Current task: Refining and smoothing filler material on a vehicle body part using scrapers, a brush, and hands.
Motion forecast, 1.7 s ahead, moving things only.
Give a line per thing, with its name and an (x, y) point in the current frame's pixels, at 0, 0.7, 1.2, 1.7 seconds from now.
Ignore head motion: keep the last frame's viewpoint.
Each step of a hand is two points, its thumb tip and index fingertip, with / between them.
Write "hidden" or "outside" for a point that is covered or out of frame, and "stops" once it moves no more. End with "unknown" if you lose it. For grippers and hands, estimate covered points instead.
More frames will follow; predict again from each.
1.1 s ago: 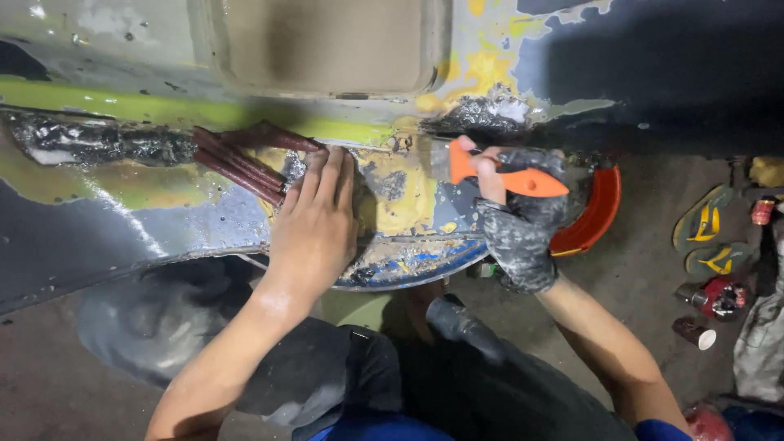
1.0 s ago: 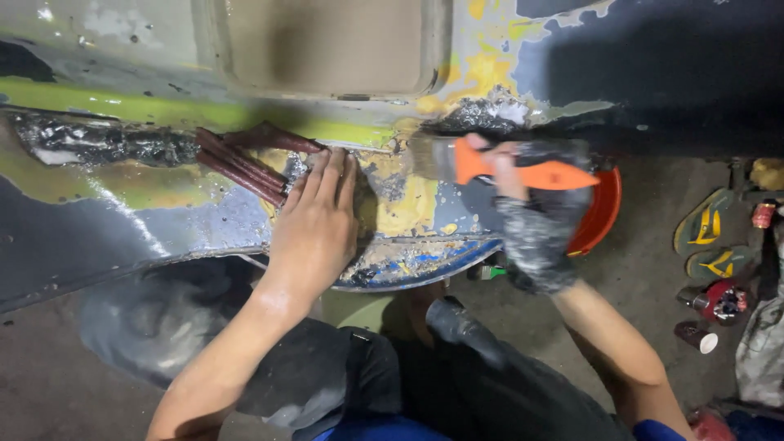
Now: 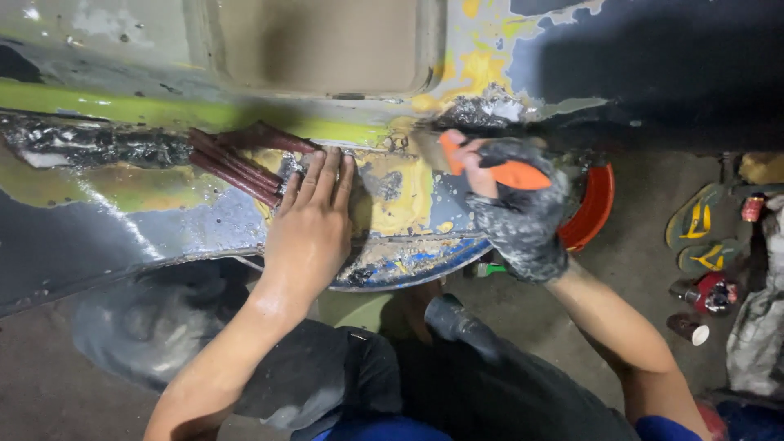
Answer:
orange-handled paintbrush: (483, 165) (457, 201) (457, 232) (424, 271)
left hand: (333, 219)/(348, 160) (349, 228)/(376, 177) (329, 262)/(373, 221) (294, 224)/(296, 205)
right hand: (467, 167)/(473, 160) (439, 212)/(441, 206) (448, 244)/(440, 240) (420, 291)/(421, 279)

